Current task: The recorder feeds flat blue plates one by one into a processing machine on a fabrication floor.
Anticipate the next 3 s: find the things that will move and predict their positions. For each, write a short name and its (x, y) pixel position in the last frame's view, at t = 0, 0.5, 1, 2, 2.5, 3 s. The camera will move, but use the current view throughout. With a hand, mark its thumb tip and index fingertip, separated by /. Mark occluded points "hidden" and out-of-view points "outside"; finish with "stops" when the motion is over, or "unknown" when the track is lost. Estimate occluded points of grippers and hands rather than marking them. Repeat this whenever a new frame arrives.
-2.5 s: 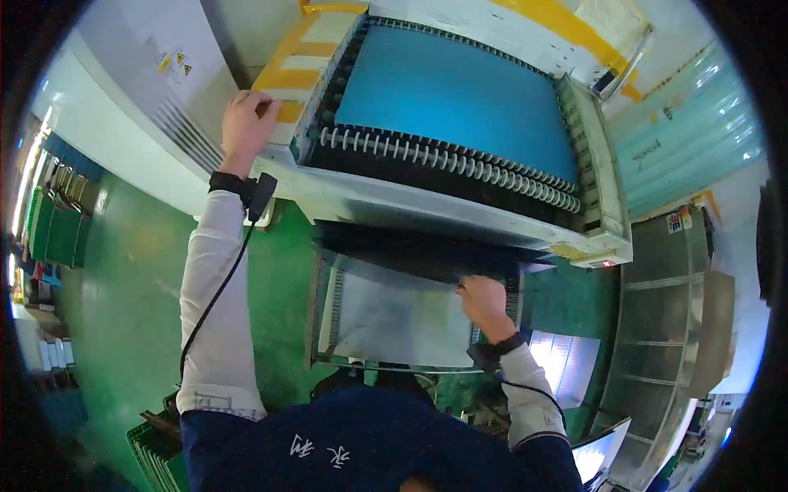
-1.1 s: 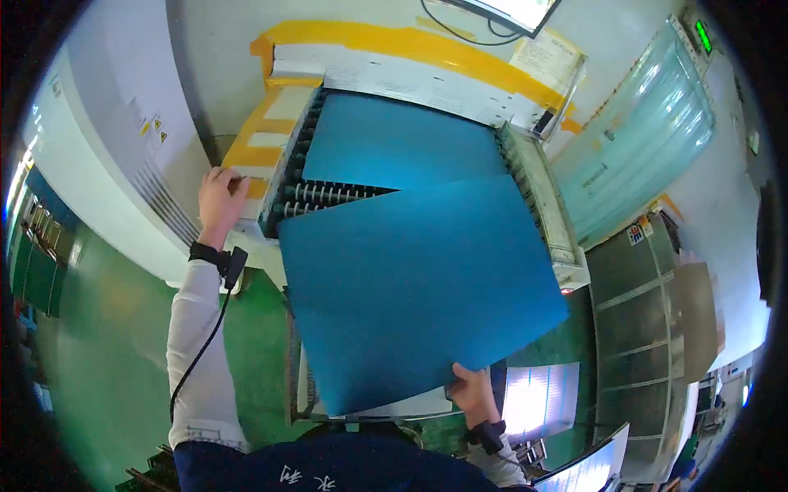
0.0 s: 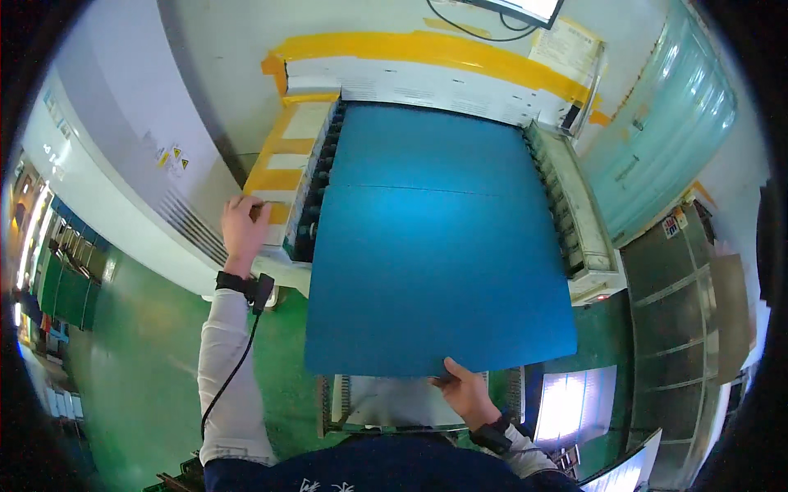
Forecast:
flat blue plate: (441, 277) (435, 265) (437, 264) (435, 251) (435, 244) (435, 236)
right hand: (449, 362)/(447, 359) (432, 349)/(423, 344) (439, 343)/(429, 337) (441, 327)/(430, 326) (438, 323)/(432, 323) (439, 314)/(433, 315)

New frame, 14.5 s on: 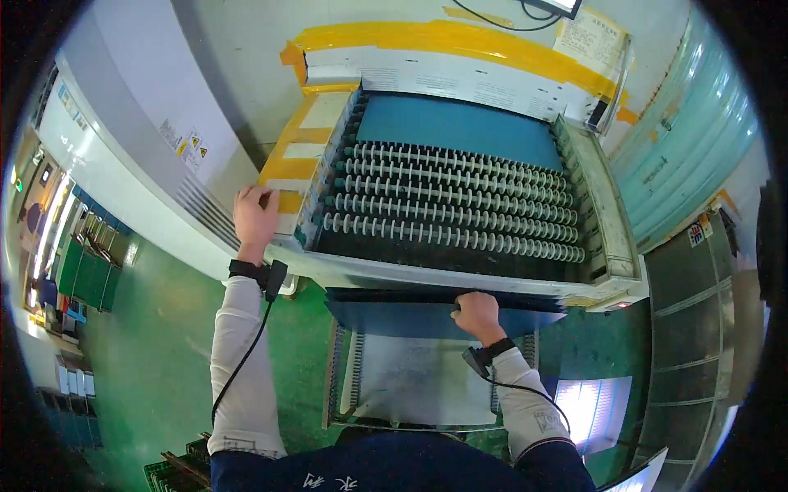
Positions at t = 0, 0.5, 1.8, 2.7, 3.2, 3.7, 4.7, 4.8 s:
flat blue plate: (433, 320) (434, 320) (419, 339) (531, 237) (438, 210) (432, 181) (401, 184) (401, 184)
right hand: (454, 315)/(461, 309) (454, 315)/(462, 309) (460, 335)/(467, 330) (611, 318)/(603, 317) (505, 261)/(505, 258) (486, 239)/(480, 239) (446, 317)/(450, 308) (447, 323)/(451, 313)

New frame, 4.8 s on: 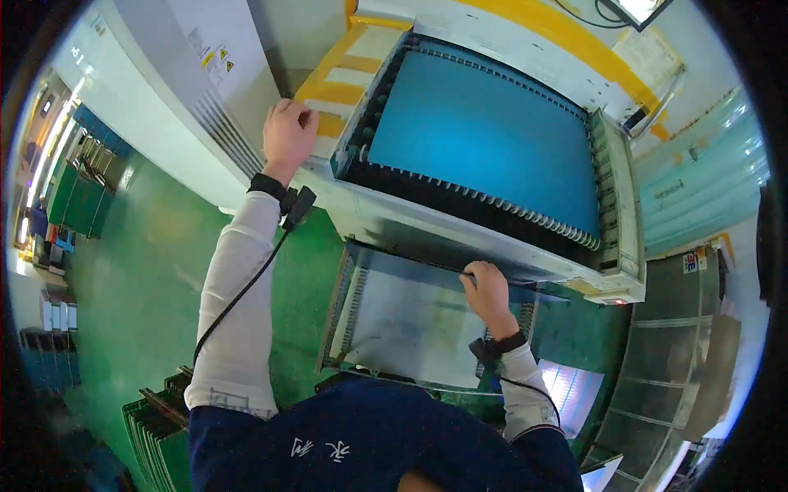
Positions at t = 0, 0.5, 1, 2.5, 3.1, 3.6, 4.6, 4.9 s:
flat blue plate: hidden hidden hidden (444, 255) (435, 258) (448, 255) (612, 139) (622, 135)
right hand: (463, 279)/(468, 270) (463, 295)/(467, 261) (464, 304)/(465, 277) (469, 263)/(474, 256) (465, 266)/(468, 267) (464, 262)/(474, 264) (683, 280)/(696, 268) (642, 281)/(654, 275)

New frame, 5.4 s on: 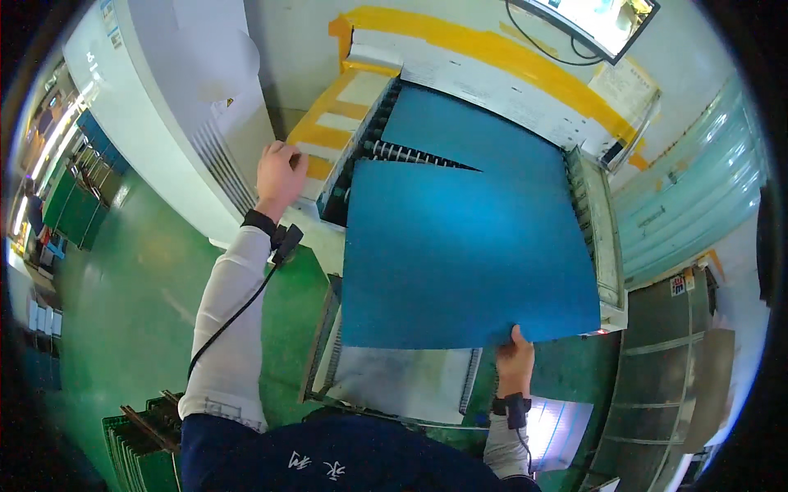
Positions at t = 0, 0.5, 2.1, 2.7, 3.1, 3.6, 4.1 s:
flat blue plate: (470, 256) (458, 241) (463, 225) (464, 217) (465, 212) (465, 206) (466, 199)
right hand: (519, 326)/(519, 316) (500, 318)/(500, 309) (495, 301)/(490, 299) (495, 295)/(491, 295) (498, 289)/(492, 291) (493, 289)/(480, 294) (442, 314)/(449, 309)

